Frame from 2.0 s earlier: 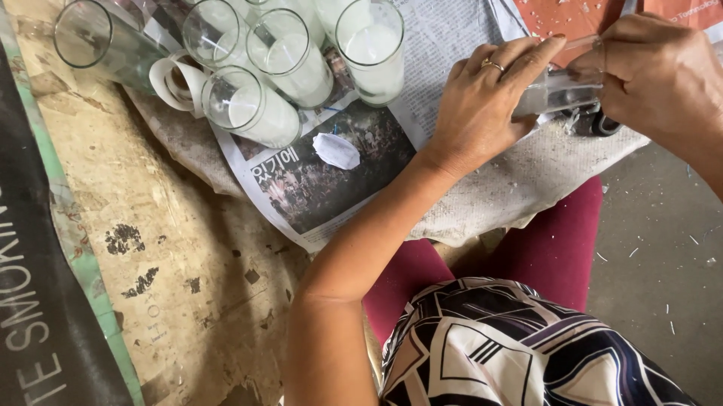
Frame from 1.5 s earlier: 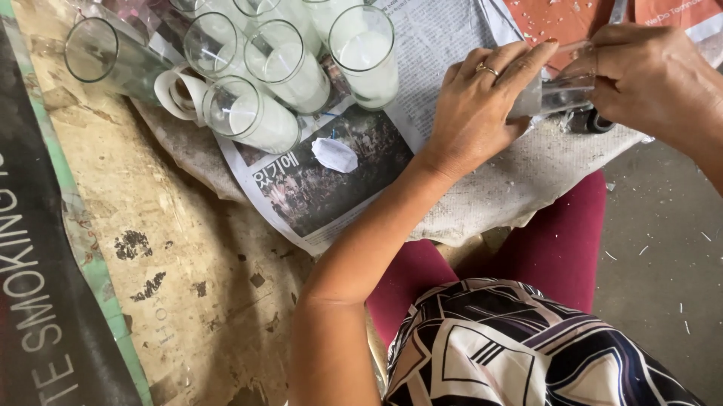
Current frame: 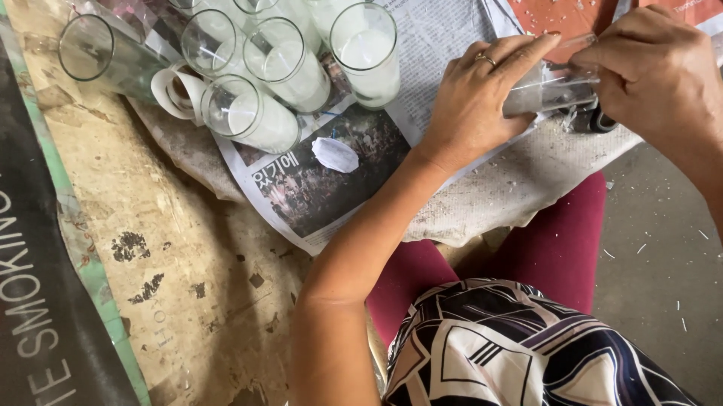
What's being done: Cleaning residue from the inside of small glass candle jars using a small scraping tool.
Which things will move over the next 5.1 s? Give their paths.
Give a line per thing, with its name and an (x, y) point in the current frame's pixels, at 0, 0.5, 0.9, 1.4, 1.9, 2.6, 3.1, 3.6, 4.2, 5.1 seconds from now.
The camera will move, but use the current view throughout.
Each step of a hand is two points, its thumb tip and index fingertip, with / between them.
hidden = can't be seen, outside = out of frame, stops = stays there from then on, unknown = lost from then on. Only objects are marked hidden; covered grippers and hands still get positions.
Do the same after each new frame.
small metal razor blade: (560, 68) (577, 55) (584, 58) (589, 72) (585, 63) (588, 60) (586, 66) (585, 69) (585, 63) (553, 68)
left hand: (532, 111)/(549, 35) (532, 112)/(549, 34) (546, 114)/(549, 36) (556, 124)/(550, 41) (557, 128)/(554, 41) (553, 124)/(549, 41) (551, 122)/(551, 41) (554, 124)/(549, 40) (556, 123)/(551, 40) (534, 112)/(549, 39)
right hand: (611, 53)/(575, 54) (601, 42)/(588, 47) (610, 43)/(603, 51) (623, 58)/(608, 68) (640, 55)/(636, 73) (647, 54)/(646, 73) (649, 73)/(642, 76) (624, 61)/(614, 71) (627, 59)/(619, 70) (595, 65)/(566, 61)

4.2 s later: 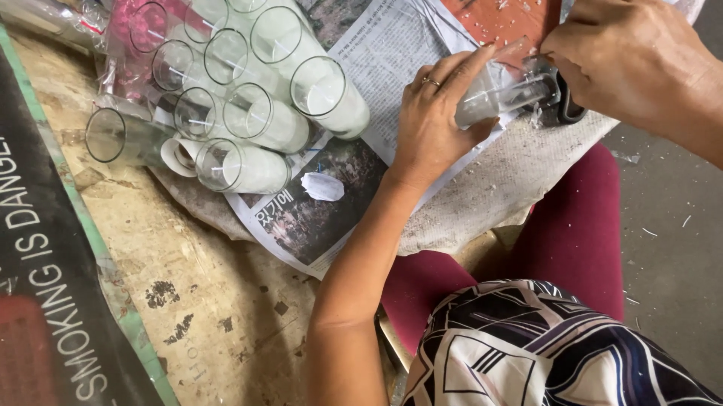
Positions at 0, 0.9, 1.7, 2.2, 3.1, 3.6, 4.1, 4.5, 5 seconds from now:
glass candle jar with white wax: (503, 87) (493, 89) (496, 90) (504, 90) (468, 84) (489, 93) (475, 121) (482, 128) (468, 126)
small metal razor blade: (534, 58) (504, 68) (508, 79) (518, 85) (545, 79) (531, 92) (519, 87) (512, 92) hidden
left hand: (508, 123)/(486, 48) (497, 111)/(485, 47) (499, 109)/(490, 45) (474, 100)/(504, 53) (463, 60)/(485, 55) (483, 83)/(501, 68) (479, 101)/(486, 90) (492, 116)/(498, 104) (468, 108)/(491, 104)
right hand: (572, 47)/(568, 59) (544, 58)/(514, 60) (527, 77)/(516, 67) (533, 90)/(515, 71) (553, 74)/(550, 73) (533, 91)/(540, 87) (535, 81)/(527, 87) (506, 91)/(507, 87) (478, 115)/(480, 99)

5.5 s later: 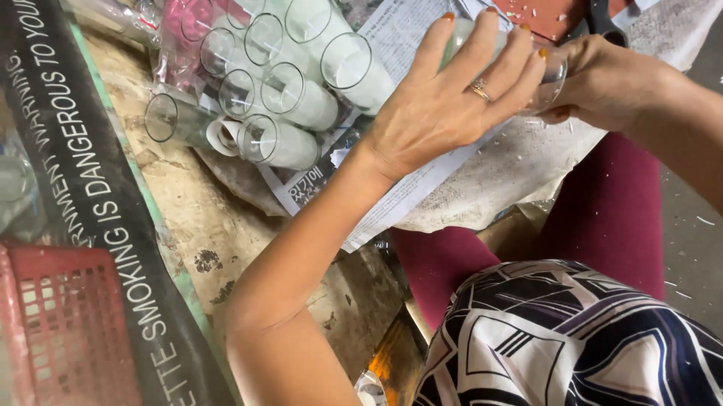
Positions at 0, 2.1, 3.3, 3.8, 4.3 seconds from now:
glass candle jar with white wax: (506, 65) outside outside stops
glass candle jar with white wax: hidden outside outside outside (495, 43)
small metal razor blade: hidden outside outside outside (516, 45)
left hand: (510, 68)/(535, 50) outside outside outside (458, 18)/(505, 33)
right hand: (521, 101)/(536, 104) outside outside outside (532, 25)/(527, 41)

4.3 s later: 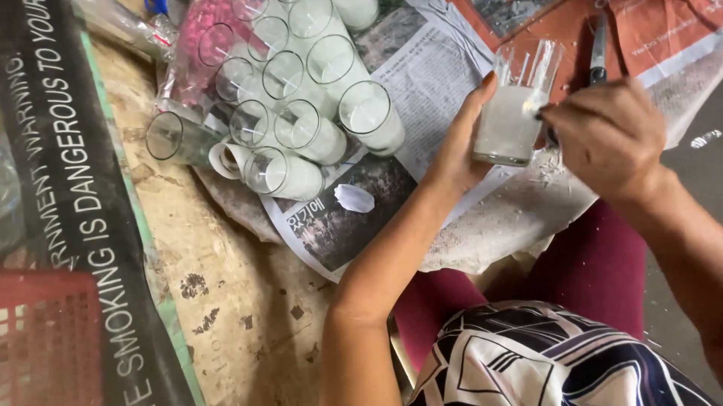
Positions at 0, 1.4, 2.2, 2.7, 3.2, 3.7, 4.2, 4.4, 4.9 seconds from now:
glass candle jar with white wax: (515, 106) (513, 106) (499, 100) (507, 100) (509, 112) (507, 114) (497, 94) (493, 93) (488, 94)
small metal razor blade: (539, 114) (546, 55) (518, 106) (500, 138) (541, 67) (543, 83) (544, 98) (531, 112) (524, 124)
left hand: (487, 83)/(525, 98) (489, 90)/(515, 84) (464, 72)/(519, 89) (469, 75)/(526, 82) (477, 86)/(504, 89) (462, 83)/(520, 85) (466, 76)/(482, 60) (453, 78)/(476, 67) (447, 78)/(471, 66)
right hand: (557, 99)/(550, 112) (579, 31)/(560, 57) (574, 133)/(540, 142) (527, 127)/(516, 136) (568, 50)/(542, 66) (597, 51)/(583, 80) (550, 106)/(560, 100) (548, 100)/(540, 108) (538, 110)/(533, 118)

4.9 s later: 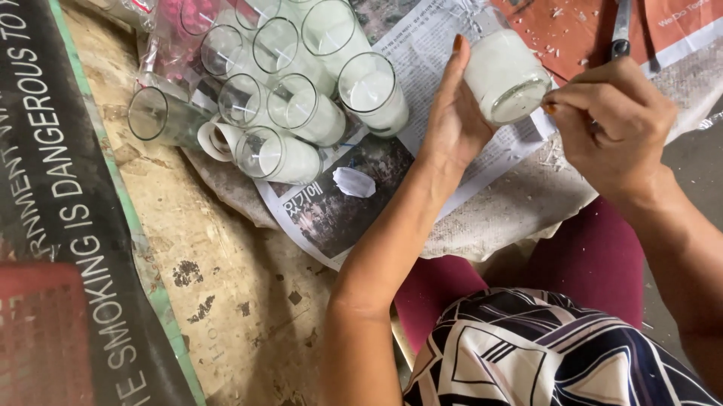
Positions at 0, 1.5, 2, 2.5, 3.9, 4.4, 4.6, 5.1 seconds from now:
glass candle jar with white wax: (503, 68) (486, 43) (492, 36) (492, 36) (484, 24) (476, 45) stops
small metal razor blade: (543, 101) (565, 75) (643, 66) (594, 82) (587, 60) (504, 65) (508, 65) (523, 63)
left hand: (460, 49)/(484, 36) (478, 50)/(438, 38) (528, 108)/(467, 47) outside (457, 3)/(500, 4) (430, 15)/(496, 30) (432, 20)/(485, 19) (432, 22)/(478, 12)
right hand: (560, 86)/(554, 95) (572, 87)/(582, 90) (641, 77)/(658, 85) (596, 90)/(605, 94) (592, 73)/(595, 69) (540, 55)/(525, 73) (541, 57)/(531, 78) (531, 63)/(531, 73)

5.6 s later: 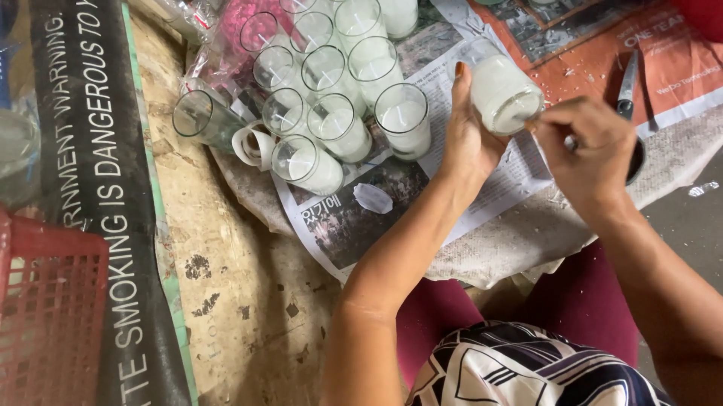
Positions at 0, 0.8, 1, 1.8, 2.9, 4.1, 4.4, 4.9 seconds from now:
glass candle jar with white wax: (502, 88) (526, 74) (528, 89) (559, 91) (550, 101) (557, 101) stops
small metal razor blade: (524, 121) (614, 93) (572, 116) (645, 50) (575, 80) (580, 77) (578, 81) (570, 96)
left hand: (462, 67)/(505, 67) (503, 69)/(518, 58) (518, 77)/(537, 82) (567, 122)/(541, 60) (564, 134)/(553, 62) (588, 132)/(558, 61) (585, 124)/(559, 65) (555, 106)/(560, 68)
right hand: (543, 110)/(539, 118) (623, 101)/(627, 93) (605, 102)/(589, 116) (676, 49)/(670, 42) (611, 74)/(585, 73) (608, 66)/(591, 79) (584, 67)/(578, 78) (604, 70)/(577, 91)

